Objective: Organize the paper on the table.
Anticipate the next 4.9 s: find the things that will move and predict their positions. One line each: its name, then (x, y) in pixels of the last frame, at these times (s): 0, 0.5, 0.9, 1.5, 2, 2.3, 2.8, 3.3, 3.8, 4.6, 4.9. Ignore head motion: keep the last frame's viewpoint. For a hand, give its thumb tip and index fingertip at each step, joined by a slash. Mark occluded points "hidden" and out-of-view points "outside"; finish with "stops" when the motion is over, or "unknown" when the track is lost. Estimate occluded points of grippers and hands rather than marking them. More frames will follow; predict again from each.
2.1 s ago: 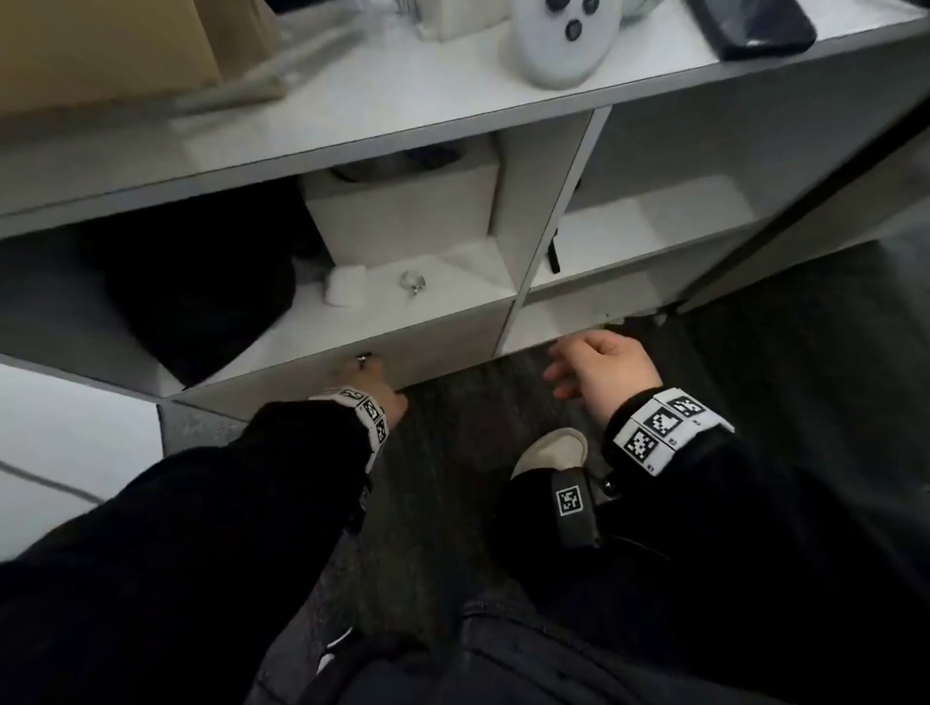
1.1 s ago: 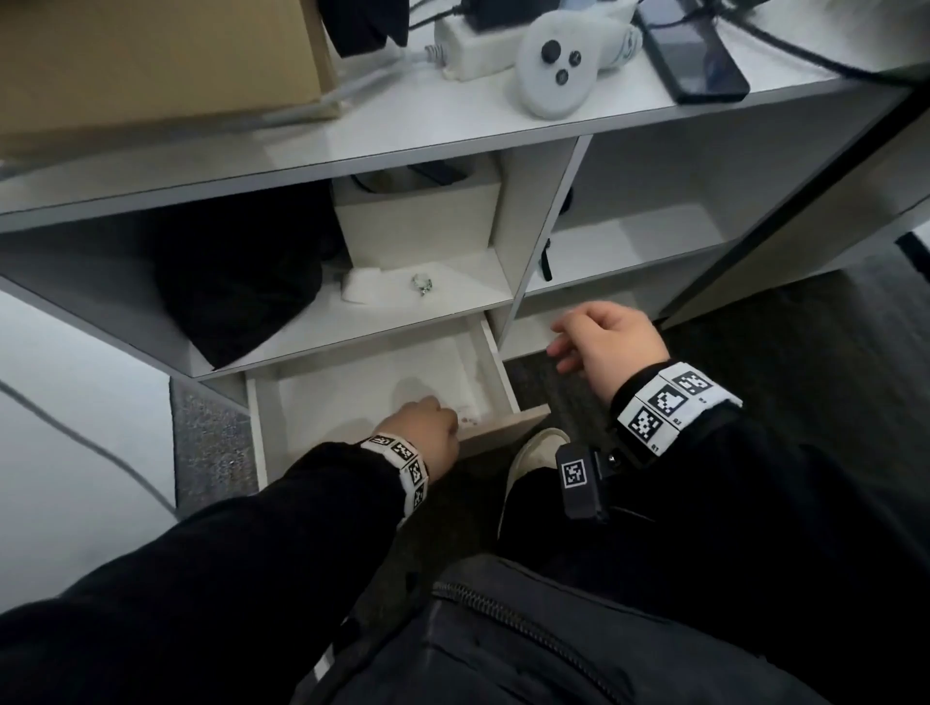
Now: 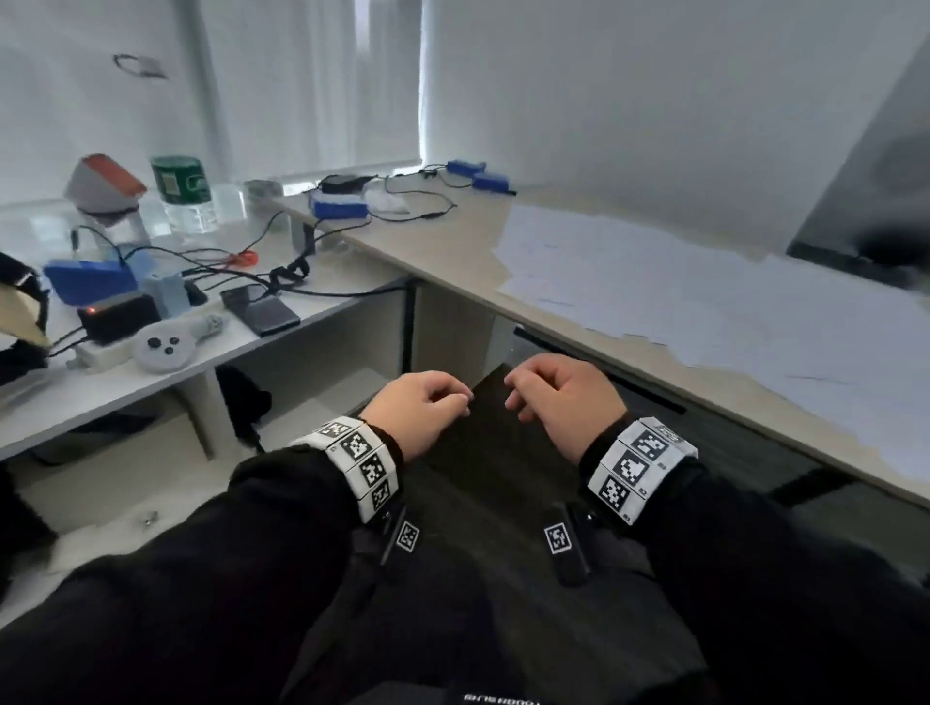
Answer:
stack of white paper: hidden outside outside (895, 455) outside outside outside outside outside outside outside
left hand: (463, 398)/(474, 403) (775, 416)/(796, 420) (855, 477)/(875, 422) (807, 443)/(846, 437) (869, 324)/(880, 345) outside outside/(913, 277) (874, 358)/(881, 348) outside (779, 403)/(764, 366) (720, 393)/(702, 351)
right hand: (515, 375)/(507, 394) (915, 476)/(890, 463) (925, 521)/outside outside outside outside outside outside outside outside (782, 401)/(776, 385)

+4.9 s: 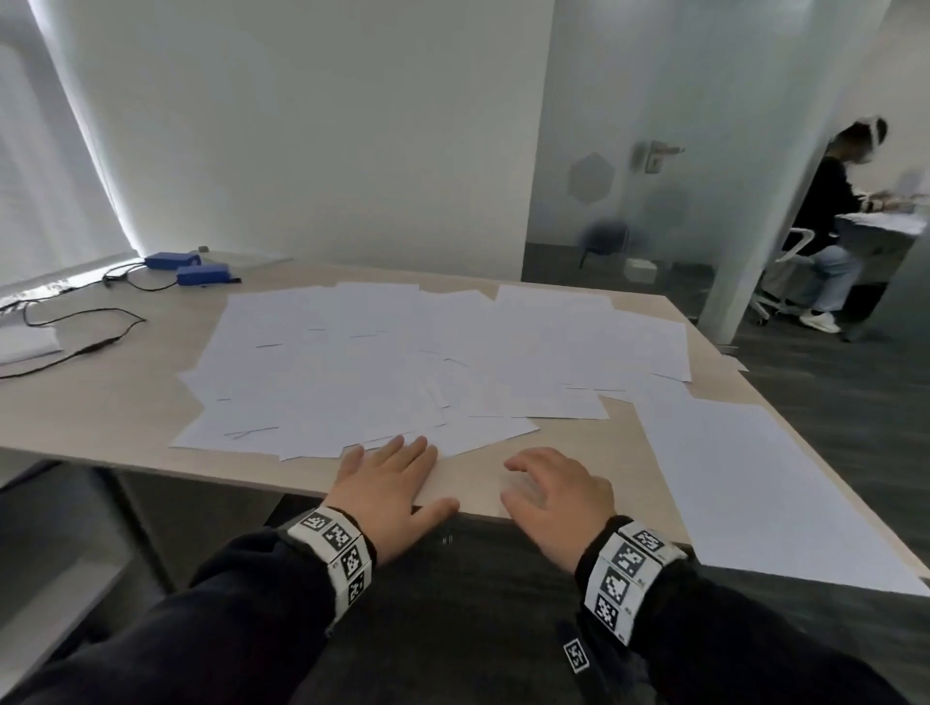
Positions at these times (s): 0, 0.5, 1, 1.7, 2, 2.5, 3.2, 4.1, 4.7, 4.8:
stack of white paper: (414, 426) (392, 448) (380, 455) (405, 447) (417, 461) (438, 466) (446, 470) (508, 452) (533, 365) (542, 344)
left hand: (453, 492)/(436, 438) (363, 510)/(369, 427) (298, 495)/(318, 458) (265, 432)/(274, 449) (372, 470)/(376, 484) (463, 565)/(465, 484) (371, 559)/(416, 534) (354, 531)/(358, 455) (448, 377)/(451, 363) (457, 358)/(463, 344)
right hand: (505, 484)/(504, 459) (422, 527)/(430, 455) (444, 517)/(447, 468) (484, 522)/(473, 469) (489, 526)/(486, 462) (533, 525)/(533, 481) (526, 466)/(517, 495) (590, 472)/(574, 450) (625, 412)/(610, 406) (640, 386)/(621, 394)

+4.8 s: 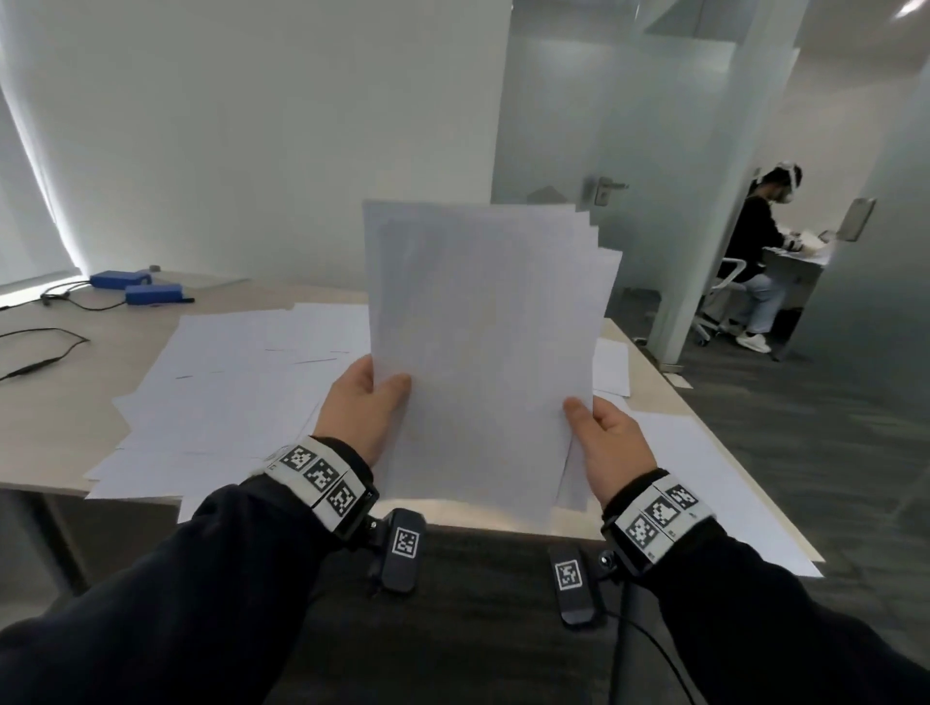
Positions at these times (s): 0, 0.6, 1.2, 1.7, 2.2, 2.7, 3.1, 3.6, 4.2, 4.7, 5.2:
stack of white paper: (484, 360) (492, 365) (504, 369) (518, 379) (643, 434) (686, 485) (655, 482) stops
stack of white paper: hidden hidden hidden hidden hidden hidden (278, 435) (278, 435) (217, 432) (254, 462) (332, 456)
left hand: (404, 374)/(409, 361) (429, 394)/(406, 377) (440, 417)/(430, 383) (426, 446)/(443, 445) (582, 469)/(577, 452) (650, 512)/(616, 501) (587, 523)/(568, 473) (329, 499)/(316, 448) (183, 485)/(212, 455) (219, 551)/(251, 517) (275, 521)/(268, 462)
right hand: (569, 397)/(552, 405) (543, 410)/(544, 405) (535, 425)/(546, 418) (550, 468)/(545, 454) (726, 486)/(726, 447) (782, 527)/(761, 503) (709, 480)/(697, 460) (393, 497)/(384, 479) (348, 433)/(361, 438) (347, 473)/(349, 474) (424, 447)/(413, 437)

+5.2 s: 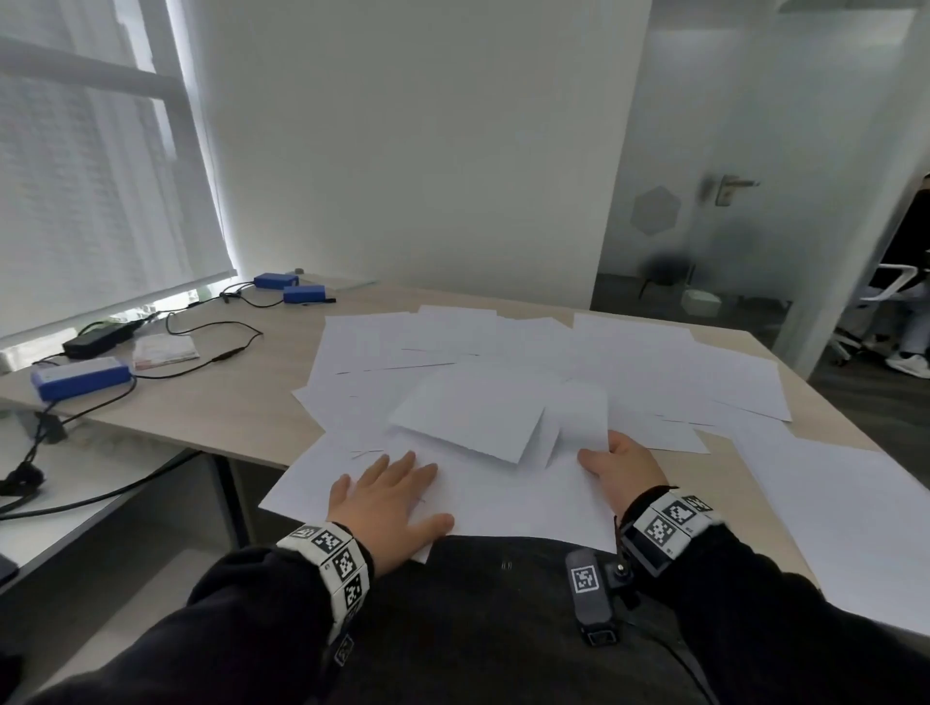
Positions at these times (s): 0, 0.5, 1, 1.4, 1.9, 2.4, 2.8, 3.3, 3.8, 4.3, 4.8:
stack of white paper: (494, 458) (530, 469) (591, 441) (611, 405) (651, 321) (651, 399) (654, 387) (666, 392) (787, 467) (883, 534) (852, 516)
left hand: (448, 514)/(433, 457) (542, 535)/(519, 470) (596, 533)/(579, 461) (525, 390)/(500, 400) (587, 351)/(583, 347) (598, 392)/(596, 393) (603, 383)/(589, 372) (591, 450)/(598, 433) (740, 506)/(715, 479) (838, 545)/(797, 488) (687, 524)/(686, 518)
right hand: (583, 458)/(573, 446) (590, 474)/(585, 479) (631, 465)/(626, 460) (673, 460)/(669, 442) (739, 377)/(733, 373) (724, 403)/(730, 394) (719, 397)/(735, 383) (732, 491)/(729, 465) (926, 542)/(915, 488) outside (774, 504)/(761, 496)

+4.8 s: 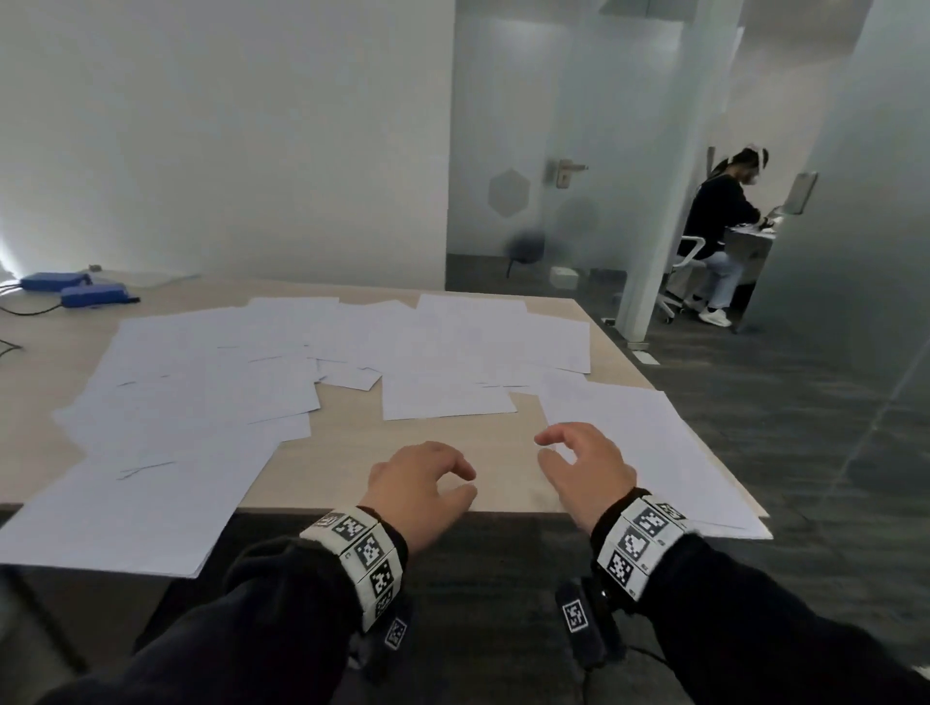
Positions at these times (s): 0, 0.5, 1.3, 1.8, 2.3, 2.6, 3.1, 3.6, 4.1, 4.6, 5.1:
stack of white paper: (160, 494) (160, 494) (210, 426) (205, 442) (217, 463) (240, 451) (368, 425) (450, 343) (458, 308) (463, 360) (461, 354)
left hand: (471, 479)/(474, 474) (216, 596)/(219, 468) (159, 468)/(194, 420) (144, 494)/(175, 481) (147, 540)/(195, 481) (175, 509)/(228, 467) (312, 563)/(307, 468) (325, 453)/(296, 430) (379, 339)/(380, 337) (398, 386)/(403, 371) (393, 439)/(407, 431)
right hand: (544, 447)/(536, 442) (330, 480)/(334, 466) (280, 450)/(292, 410) (327, 418)/(334, 402) (287, 472)/(288, 485) (349, 439)/(345, 473) (403, 429)/(409, 448) (502, 381)/(493, 392) (522, 375)/(513, 361) (510, 415)/(508, 390) (513, 455)/(497, 427)

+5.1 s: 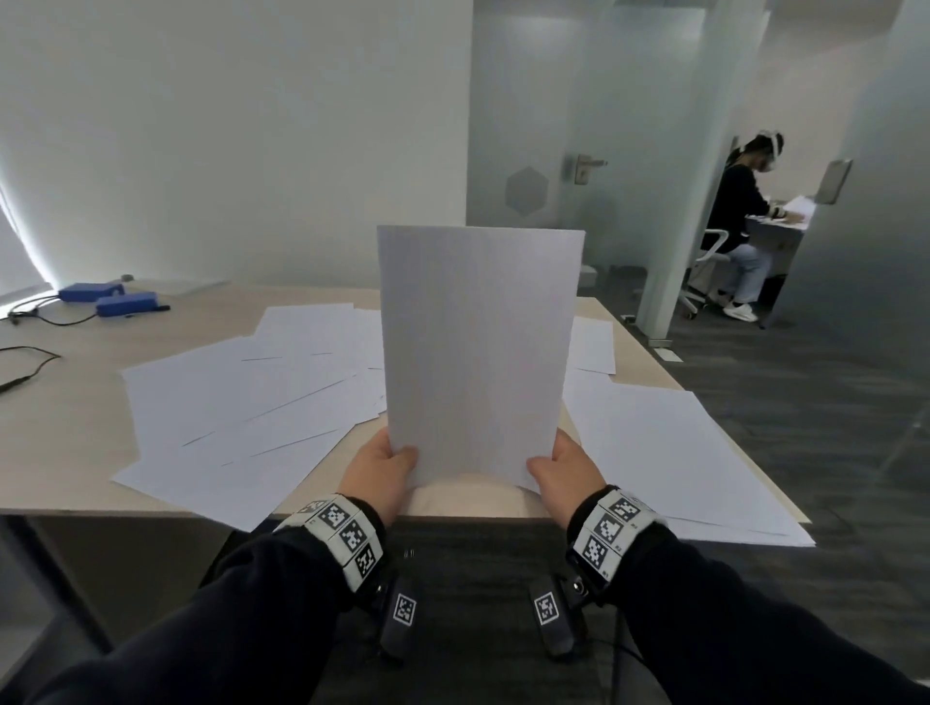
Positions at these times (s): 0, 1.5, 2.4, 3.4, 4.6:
stack of white paper: (477, 356) (633, 455) (663, 448) stops
stack of white paper: (247, 429) (247, 429) (247, 429) (261, 413) (288, 453)
left hand: (411, 445)/(426, 437) (665, 536)/(606, 449) (489, 527)/(488, 505) (270, 478)/(275, 425) (229, 448)/(228, 435)
right hand: (534, 460)/(517, 431) (736, 497)/(747, 479) (495, 477)/(494, 451) (328, 471)/(346, 460) (356, 446)/(353, 444)

